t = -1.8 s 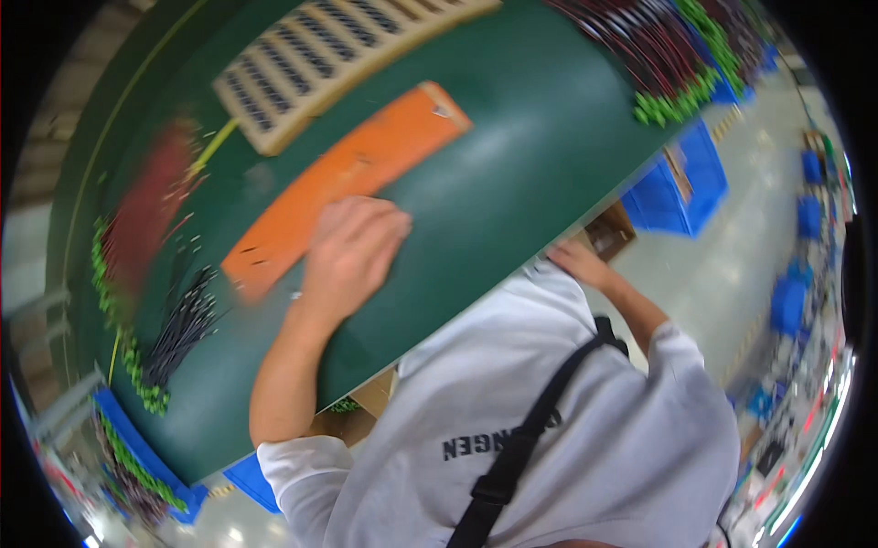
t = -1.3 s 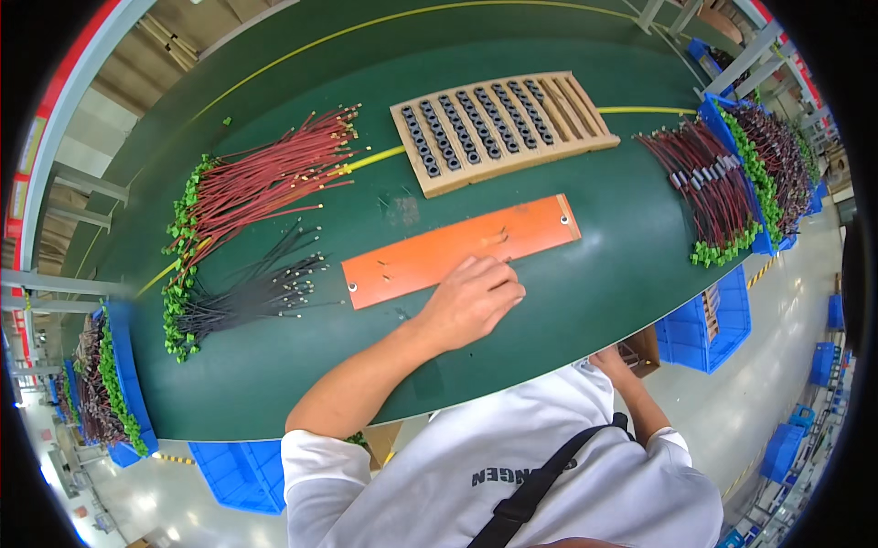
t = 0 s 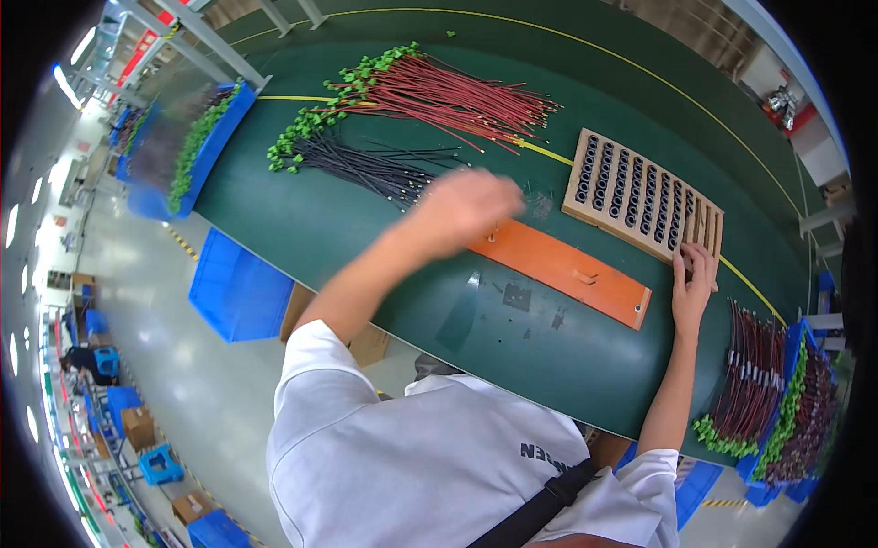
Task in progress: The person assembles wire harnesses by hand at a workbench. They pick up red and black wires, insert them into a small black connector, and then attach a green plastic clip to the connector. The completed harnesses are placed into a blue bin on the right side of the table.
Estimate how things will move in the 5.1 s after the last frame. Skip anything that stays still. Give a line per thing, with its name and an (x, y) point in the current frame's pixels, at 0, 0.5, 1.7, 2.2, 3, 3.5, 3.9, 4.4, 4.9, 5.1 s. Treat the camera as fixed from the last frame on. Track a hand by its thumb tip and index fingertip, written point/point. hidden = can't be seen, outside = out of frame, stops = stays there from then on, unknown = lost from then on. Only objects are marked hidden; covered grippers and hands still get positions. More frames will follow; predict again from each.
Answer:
black ferrite sleeve: (689, 210) (689, 210) (689, 210) (695, 208) (693, 264) (705, 273) (675, 265) (663, 261) (652, 258) (650, 258)
red and black wire pair with green ends: hidden hidden outside (512, 213) (540, 271) (555, 278) (558, 266) (563, 260) (564, 250) (564, 249)
left hand: (485, 213)/(510, 202) (295, 93)/(301, 87) outside (518, 218)/(525, 209) (545, 277)/(552, 267) (582, 298)/(587, 289) (587, 281)/(589, 280) (594, 273)/(595, 268) (589, 258)/(591, 256) (590, 257)/(593, 255)
right hand: (680, 257)/(687, 246) (681, 253)/(684, 245) (673, 256)/(683, 252) (707, 218)/(702, 214) (707, 274)/(691, 266) (720, 282)/(700, 274) (692, 270)/(677, 256) (681, 268)/(669, 249) (669, 261)/(658, 247) (668, 260)/(656, 248)

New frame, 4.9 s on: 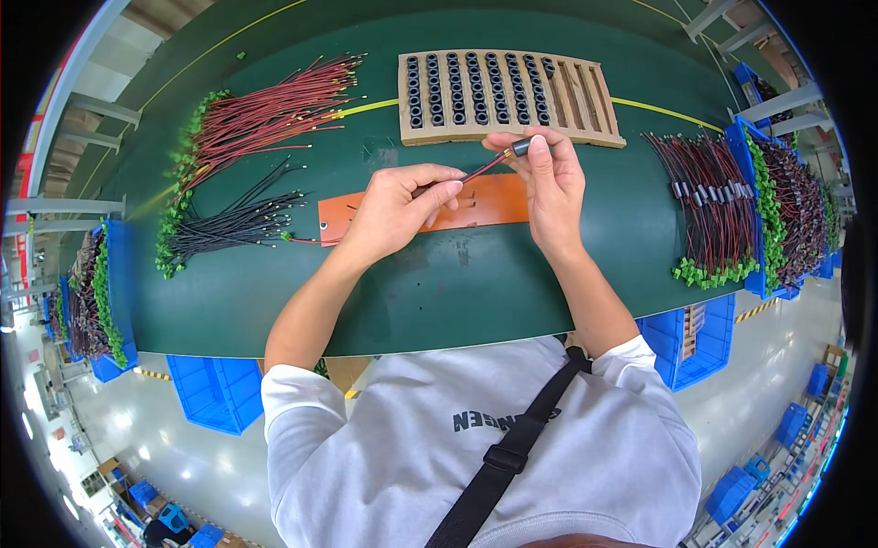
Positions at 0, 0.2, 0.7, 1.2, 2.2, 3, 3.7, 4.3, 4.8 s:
black ferrite sleeve: (520, 147) (519, 147) (511, 152) (534, 144) (404, 191) stops
red and black wire pair with green ends: (425, 192) (425, 191) (425, 193) (443, 185) stops
left hand: (454, 185)/(459, 180) (454, 183)/(460, 178) (456, 185)/(461, 180) (428, 191)/(426, 182) (345, 212)/(350, 188) (340, 213)/(322, 162) (358, 246)/(351, 219) (342, 228)/(341, 216) (351, 224)/(345, 205)
right hand: (541, 139)/(523, 132) (539, 138)/(521, 133) (529, 141)/(508, 128) (555, 134)/(524, 121) (417, 181)/(396, 175) (416, 185)/(396, 185) (414, 186)/(398, 186) (413, 190)/(396, 194) (404, 204)/(389, 190)

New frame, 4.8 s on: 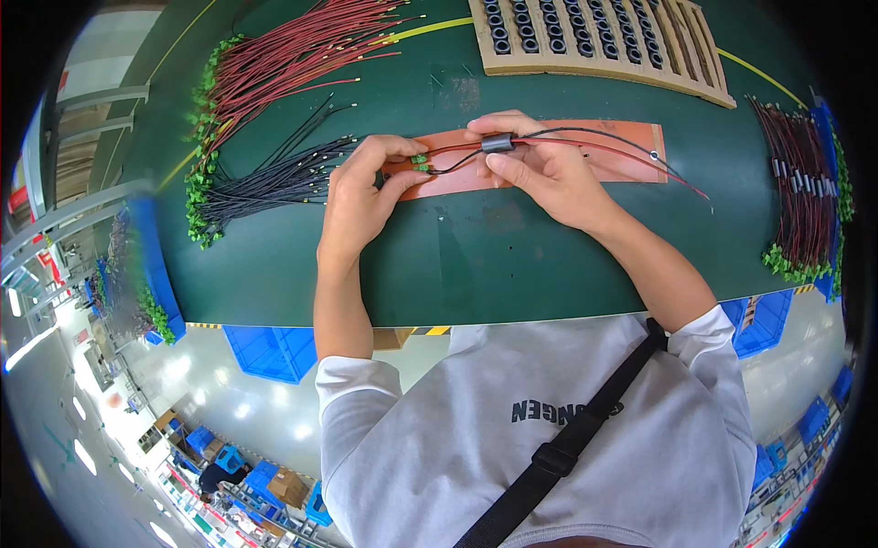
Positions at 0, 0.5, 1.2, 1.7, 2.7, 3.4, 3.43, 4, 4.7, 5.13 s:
red and black wire pair with green ends: (549, 137) (546, 124) (454, 132) (445, 104) (456, 129) (480, 163) (481, 167) (534, 143) stops
left hand: (423, 173)/(415, 150) (449, 194)/(472, 174) (334, 116)/(345, 80) (419, 170)/(415, 158) (467, 192)/(454, 192) (498, 166)/(490, 143) (499, 167)/(490, 142) (546, 147)/(545, 147) stops
right hand: (496, 152)/(474, 133) (478, 167)/(463, 150) (484, 157)/(485, 164) (488, 130)/(491, 149) (489, 130)/(493, 146) (525, 152)/(519, 139) (534, 148)/(528, 134) (599, 140)/(589, 129) (583, 138)/(579, 136) (583, 139)/(580, 137)

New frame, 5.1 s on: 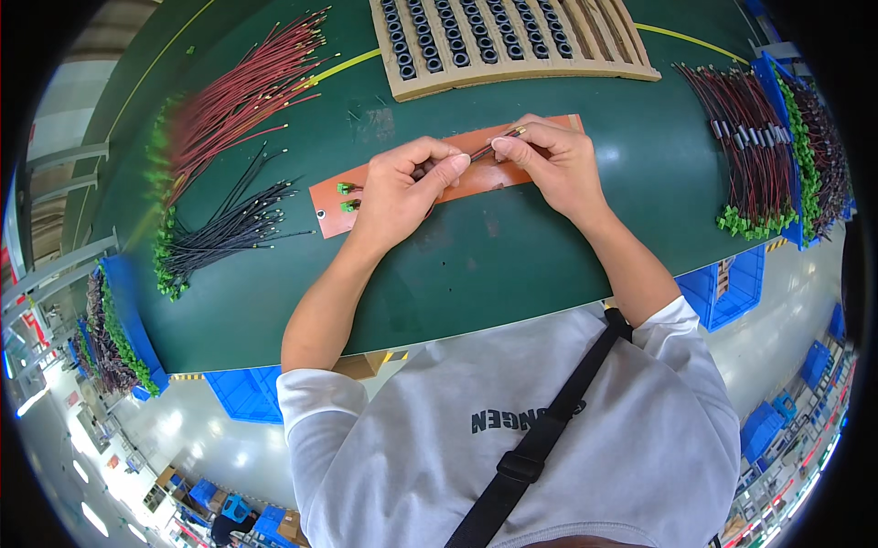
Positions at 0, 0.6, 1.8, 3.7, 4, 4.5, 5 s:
black ferrite sleeve: (423, 170) (428, 173) (434, 173) hidden hidden (468, 173) (472, 177)
red and black wire pair with green ends: (447, 164) (438, 171) (445, 171) (531, 137) (503, 149) (491, 170) (488, 170)
left hand: (461, 160)/(462, 163) (366, 182)/(358, 166) (428, 184)/(415, 176) (542, 143)/(533, 154) (531, 133)/(524, 135) (467, 173)/(474, 161) (477, 187)/(482, 169)
right hand: (496, 145)/(495, 143) (512, 150)/(523, 151) (506, 152)/(519, 157) (548, 127)/(564, 144) (552, 120)/(568, 140) (554, 154)/(581, 157) (550, 123)/(568, 141)

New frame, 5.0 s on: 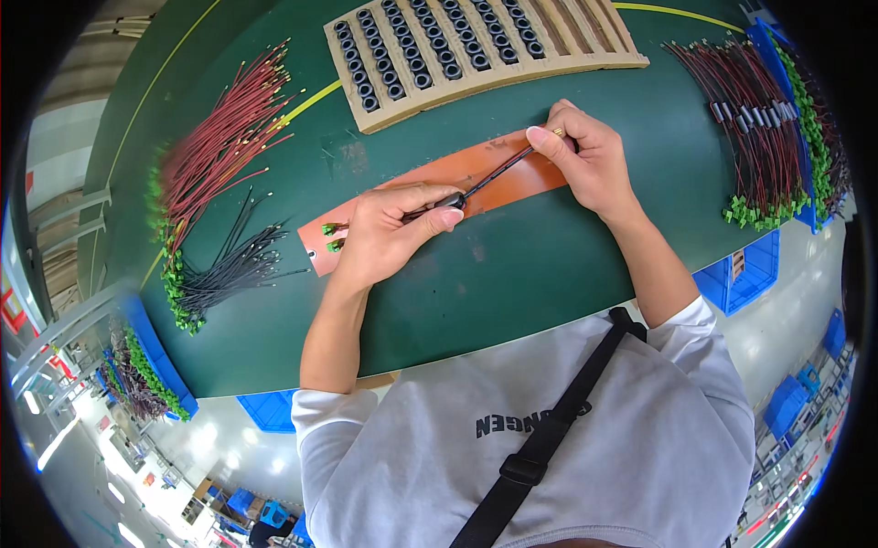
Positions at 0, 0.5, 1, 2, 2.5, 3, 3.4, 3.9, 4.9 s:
black ferrite sleeve: (451, 203) (452, 201) (459, 209) hidden (790, 114) (785, 110) hidden hidden hidden
red and black wire pair with green ends: (466, 195) (470, 191) (475, 200) hidden (787, 117) (785, 119) hidden hidden hidden
left hand: (456, 214)/(461, 192) (453, 215)/(458, 192) (457, 230)/(443, 200) (499, 254)/(502, 244) (501, 254)/(503, 245) (505, 254)/(508, 246) (505, 253)/(509, 243) (311, 210)/(317, 196) (124, 192)/(124, 189)
right hand: (526, 135)/(549, 150) (528, 132)/(541, 142) (479, 193)/(450, 201) unknown

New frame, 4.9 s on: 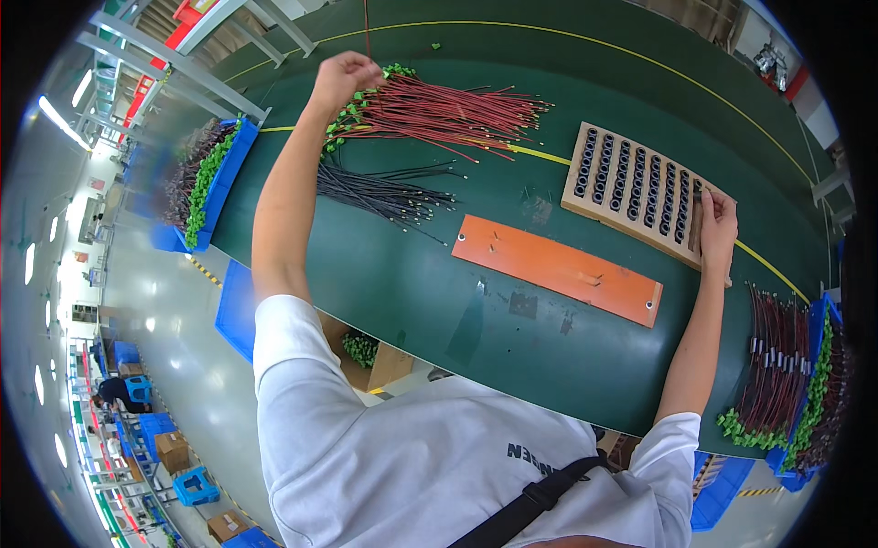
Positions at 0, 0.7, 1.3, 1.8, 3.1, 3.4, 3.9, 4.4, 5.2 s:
black ferrite sleeve: (697, 192) (697, 192) (697, 192) (725, 199) (664, 265) (659, 267) (636, 276) (629, 275) (567, 257)
red and black wire pair with green ends: (368, 41) (355, 176) (337, 138) (376, 58) (558, 280) (558, 283) (571, 286) (574, 279) (589, 267)
left hand: (367, 61)/(366, 60) (336, 173)/(343, 164) (314, 148)/(315, 145) (368, 98)/(376, 82) (548, 283)/(553, 285) (550, 287)/(553, 289) (567, 291)/(570, 292) (541, 281)/(545, 288) (476, 236)/(485, 221)
right hand: (705, 190)/(708, 193) (702, 188)/(706, 191) (703, 188)/(707, 191) (728, 198)/(729, 189) (669, 270)/(669, 243) (664, 272)/(662, 243) (646, 276)/(638, 248) (633, 276)/(620, 253) (572, 258)/(563, 241)

